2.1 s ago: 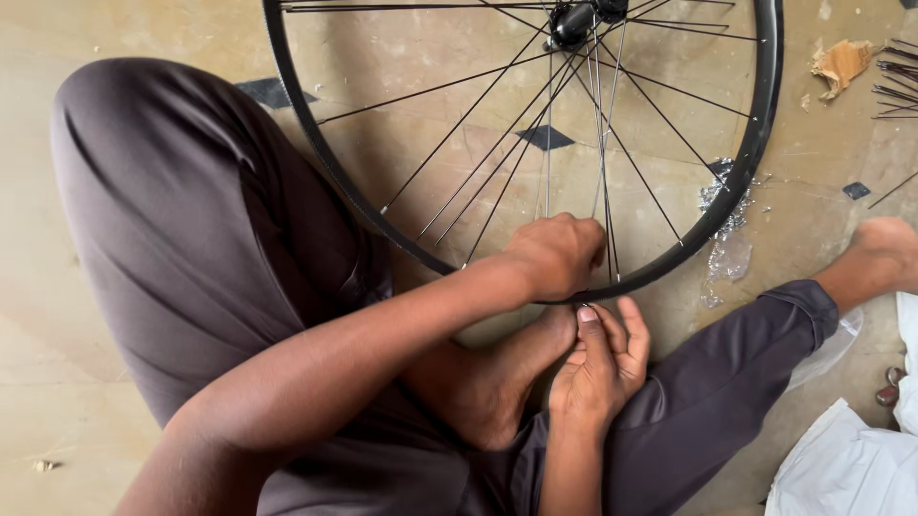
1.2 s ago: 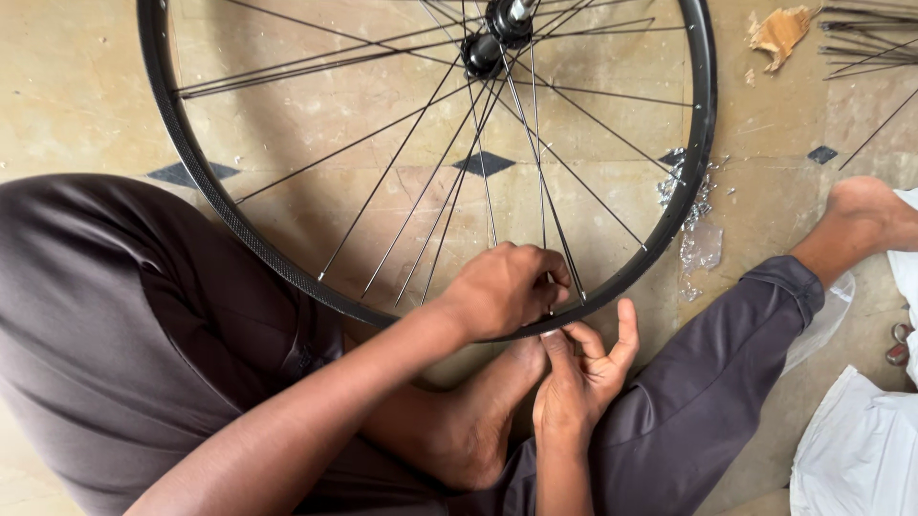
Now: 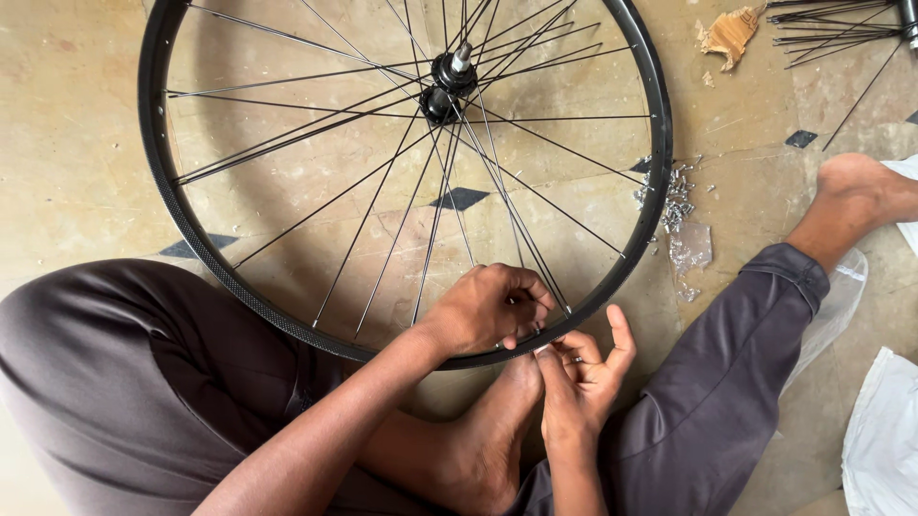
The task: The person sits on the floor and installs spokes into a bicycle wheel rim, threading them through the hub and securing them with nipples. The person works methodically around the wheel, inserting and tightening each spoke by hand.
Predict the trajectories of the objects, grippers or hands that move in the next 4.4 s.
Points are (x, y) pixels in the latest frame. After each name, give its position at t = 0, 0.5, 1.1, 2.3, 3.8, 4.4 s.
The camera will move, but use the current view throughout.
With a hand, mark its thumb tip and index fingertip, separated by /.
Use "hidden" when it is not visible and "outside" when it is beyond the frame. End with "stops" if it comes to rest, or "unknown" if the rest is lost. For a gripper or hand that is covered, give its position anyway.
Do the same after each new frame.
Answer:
black spoked bicycle wheel: (442, 97) (451, 94) (450, 95) (474, 89) stops
small silver spoke nipple: (538, 331) (548, 327) hidden hidden hidden (565, 333)
left hand: (531, 313)/(545, 311) (540, 307)/(555, 306) (556, 316)/(556, 288) (578, 322)/(579, 303) (573, 329)/(572, 307) (575, 324)/(573, 309)
right hand: (541, 346)/(612, 310) (552, 342)/(609, 306) (552, 343)/(593, 313) (584, 351)/(597, 328) (586, 344)/(588, 338) (622, 340)/(642, 297)

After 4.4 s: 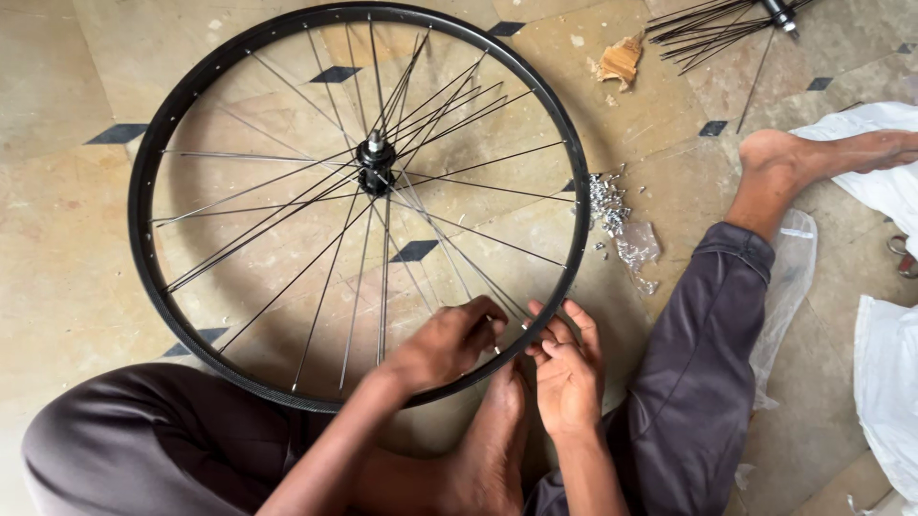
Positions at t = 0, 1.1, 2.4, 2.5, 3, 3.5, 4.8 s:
left hand: (500, 338)/(501, 327) (496, 344)/(490, 339) (510, 330)/(507, 320) (512, 330)/(508, 314) (509, 327)/(506, 316) (509, 324)/(507, 314) (522, 343)/(544, 306)
right hand: (555, 344)/(566, 303) (606, 263)/(605, 258) (532, 358)/(578, 305) (531, 357)/(577, 305) (531, 357)/(571, 306) (526, 355)/(565, 306) (529, 355)/(532, 339)

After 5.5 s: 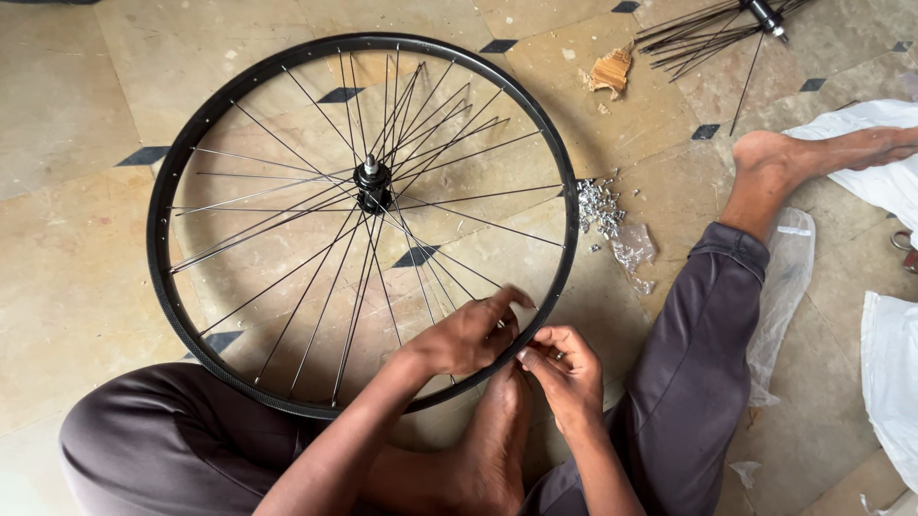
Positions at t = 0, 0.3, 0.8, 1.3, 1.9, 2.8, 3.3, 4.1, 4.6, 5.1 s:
left hand: (515, 334)/(530, 309) (519, 331)/(526, 314) (509, 334)/(520, 309) (515, 335)/(521, 315) (509, 331)/(515, 313) (509, 335)/(516, 319) (443, 272)/(444, 260) (409, 213)/(406, 203) (413, 210)/(421, 213) (418, 211)/(431, 218)
right hand: (524, 353)/(531, 339) (522, 352)/(524, 342) (520, 354)/(525, 340) (520, 355)/(526, 343) (521, 355)/(528, 345) (532, 346)/(542, 307) (453, 411)/(481, 384) (468, 230)/(472, 209) (471, 198)/(466, 191) (463, 216)/(463, 203)

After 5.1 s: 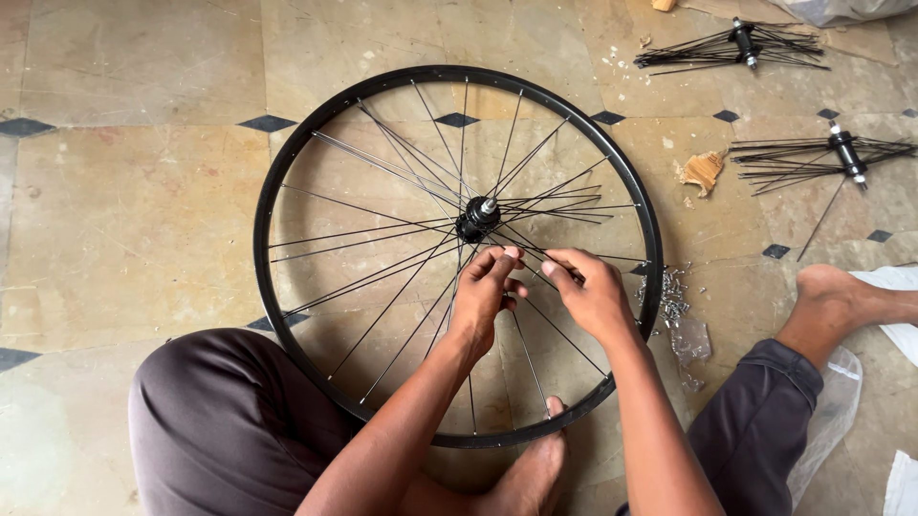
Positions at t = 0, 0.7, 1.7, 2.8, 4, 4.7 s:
left hand: (512, 251)/(520, 261) (518, 261)/(526, 274) (518, 263)/(528, 272) (546, 300)/(547, 290) (522, 438)/(514, 426) (530, 411)/(527, 409)
right hand: (550, 268)/(551, 255) (538, 224)/(571, 246) (574, 256)/(573, 269) (599, 330)/(587, 317) (661, 338)/(666, 335) (584, 448)/(586, 430)

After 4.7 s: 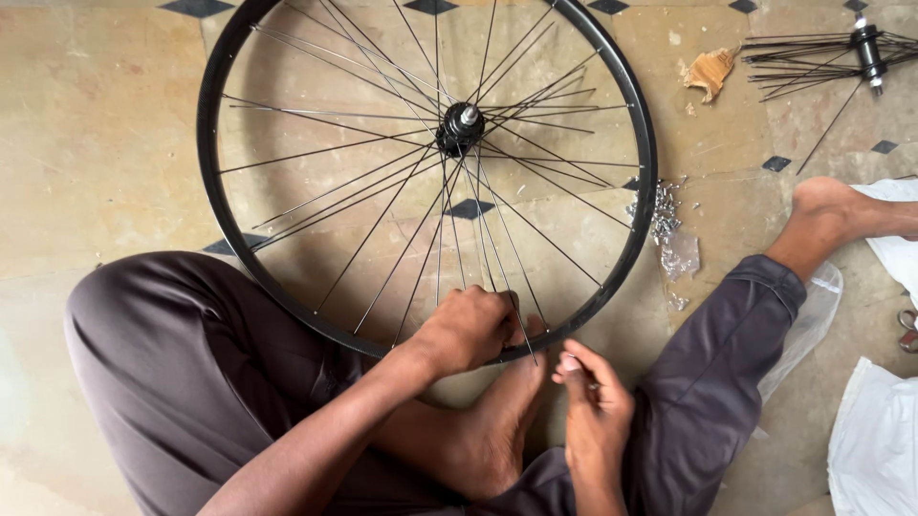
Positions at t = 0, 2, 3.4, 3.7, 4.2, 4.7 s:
black spoked bicycle wheel: (458, 133) (449, 115) (458, 120) stops
left hand: (510, 328)/(507, 327) (512, 314)/(538, 298) (528, 320)/(539, 293) (422, 358)/(436, 312) (413, 351)/(432, 324) (405, 355)/(430, 315)
right hand: (565, 363)/(568, 346) (447, 26)/(446, 46) (609, 279)/(599, 267) (613, 271)/(601, 263) stops

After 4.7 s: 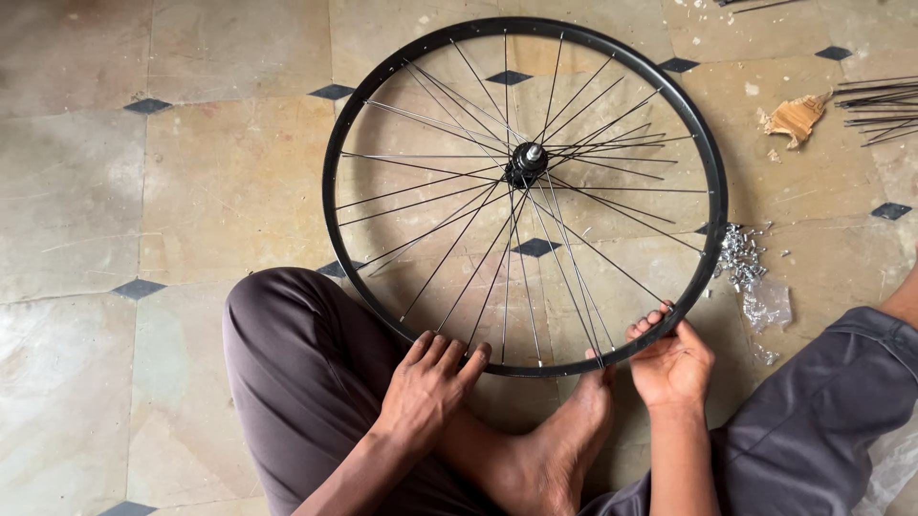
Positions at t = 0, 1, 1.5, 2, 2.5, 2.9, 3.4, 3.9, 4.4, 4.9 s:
left hand: (459, 379)/(484, 343) (600, 359)/(596, 342) (589, 337)/(555, 282) (610, 325)/(616, 293) (594, 364)/(589, 349) (587, 355)/(578, 354) (592, 353)/(578, 347) (598, 350)/(581, 347) (589, 354)/(586, 352) (583, 351)/(590, 350)
right hand: (680, 314)/(666, 307) (678, 320)/(667, 310) (677, 319)/(665, 309) (674, 323)/(670, 315) (667, 349)/(659, 340) (622, 385)/(617, 381) (635, 389)/(633, 374) (627, 393)/(629, 378) (625, 391)/(632, 381) (607, 393)/(615, 384)

